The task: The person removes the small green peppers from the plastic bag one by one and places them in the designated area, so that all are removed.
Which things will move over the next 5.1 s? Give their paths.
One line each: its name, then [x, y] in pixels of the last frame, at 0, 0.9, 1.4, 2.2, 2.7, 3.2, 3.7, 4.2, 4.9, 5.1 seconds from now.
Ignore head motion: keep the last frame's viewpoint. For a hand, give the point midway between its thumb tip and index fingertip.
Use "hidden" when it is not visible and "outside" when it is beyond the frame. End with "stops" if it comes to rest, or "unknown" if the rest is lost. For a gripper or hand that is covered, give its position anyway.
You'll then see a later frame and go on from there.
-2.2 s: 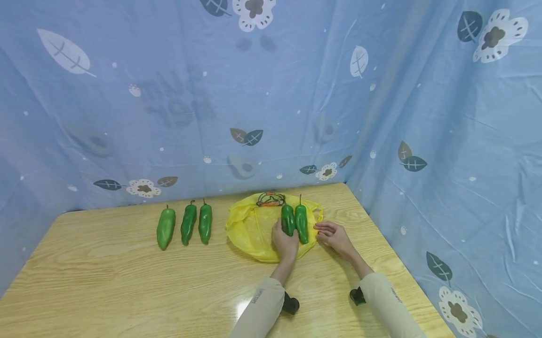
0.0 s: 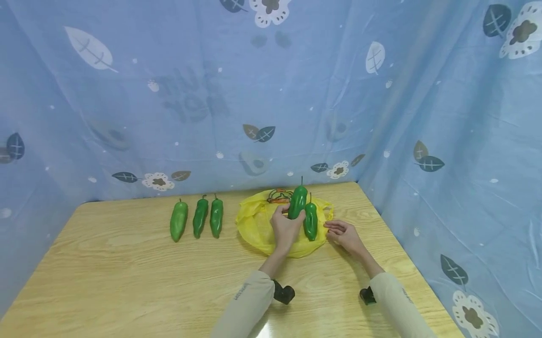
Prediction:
small green pepper: [297, 204] [268, 199] [238, 207] [210, 251] [214, 262] [216, 264] [214, 261] [212, 265] stops
left hand: [300, 209] [270, 205] [238, 213] [207, 260] [212, 272] [214, 279] [213, 275] [209, 268] [247, 230] [258, 225]

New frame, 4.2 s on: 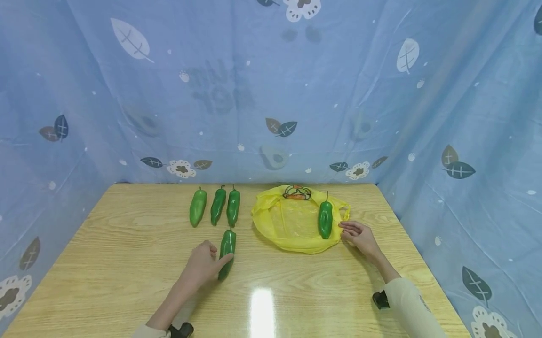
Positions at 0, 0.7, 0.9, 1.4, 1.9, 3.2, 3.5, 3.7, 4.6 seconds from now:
small green pepper: [325, 220] [325, 220] [325, 220] [325, 220] [325, 220] [329, 219] [325, 217] [327, 215] [329, 205]
left hand: [224, 255] [264, 222] [274, 218] [303, 209] [319, 212] [333, 228] [331, 226] [331, 223] [330, 213]

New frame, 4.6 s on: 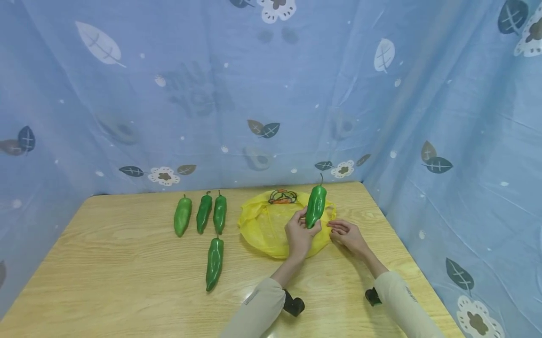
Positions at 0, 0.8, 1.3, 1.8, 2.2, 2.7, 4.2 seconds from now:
small green pepper: [316, 207] [279, 209] [245, 219] [207, 237] [182, 250] [183, 259] [194, 260]
left hand: [317, 215] [278, 219] [243, 232] [205, 250] [181, 263] [180, 272] [195, 278]

